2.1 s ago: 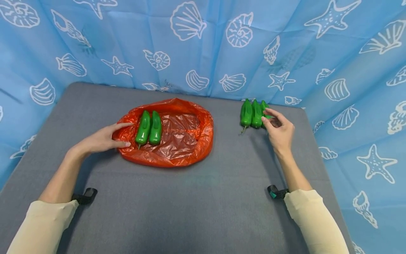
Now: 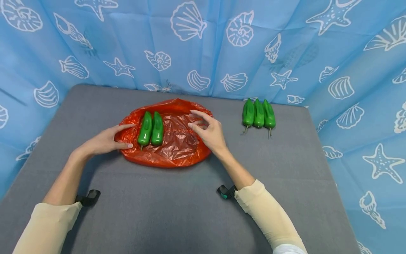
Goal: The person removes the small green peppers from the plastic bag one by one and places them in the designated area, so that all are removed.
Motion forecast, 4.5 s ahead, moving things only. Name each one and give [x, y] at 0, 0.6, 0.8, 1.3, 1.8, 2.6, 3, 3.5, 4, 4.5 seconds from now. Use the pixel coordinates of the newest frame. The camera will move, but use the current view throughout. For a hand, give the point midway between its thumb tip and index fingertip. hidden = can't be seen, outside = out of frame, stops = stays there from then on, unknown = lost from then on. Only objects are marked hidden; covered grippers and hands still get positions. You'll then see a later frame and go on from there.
small green pepper: [157, 130] [157, 130] [157, 130] [157, 130] [157, 129] [160, 128] [162, 128] [168, 125] [174, 122] [184, 122]
right hand: [194, 118] [174, 123] [169, 124] [161, 129] [157, 131] [160, 132] [163, 132] [169, 128] [176, 126] [187, 126]

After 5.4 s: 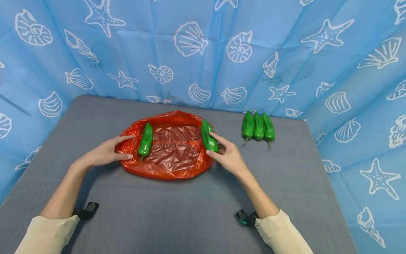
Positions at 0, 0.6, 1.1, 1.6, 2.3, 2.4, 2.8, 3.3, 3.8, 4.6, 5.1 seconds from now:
small green pepper: [209, 137] [222, 143] [234, 147] [246, 152] [254, 154] stops
right hand: [211, 142] [225, 149] [237, 154] [250, 157] [257, 159] [257, 159] [257, 158] [261, 155] [257, 149] [229, 143] [211, 137]

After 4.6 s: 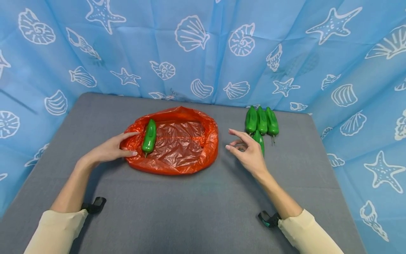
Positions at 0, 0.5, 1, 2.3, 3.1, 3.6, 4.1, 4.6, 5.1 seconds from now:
small green pepper: [150, 137] [150, 137] [150, 137] [150, 137] [149, 136] [150, 136] [150, 135] [154, 132] [159, 129]
right hand: [232, 139] [214, 133] [196, 131] [162, 135] [153, 138] [150, 138] [150, 137] [155, 134] [162, 132]

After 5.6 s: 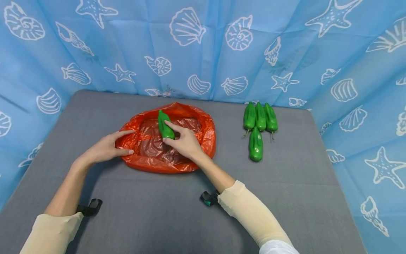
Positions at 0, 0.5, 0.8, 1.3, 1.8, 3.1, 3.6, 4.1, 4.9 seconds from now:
small green pepper: [166, 126] [178, 125] [189, 124] [208, 125] [221, 129] [262, 139] [268, 143] stops
right hand: [168, 129] [182, 130] [192, 128] [212, 130] [226, 134] [266, 142] [271, 146] [273, 148] [275, 146]

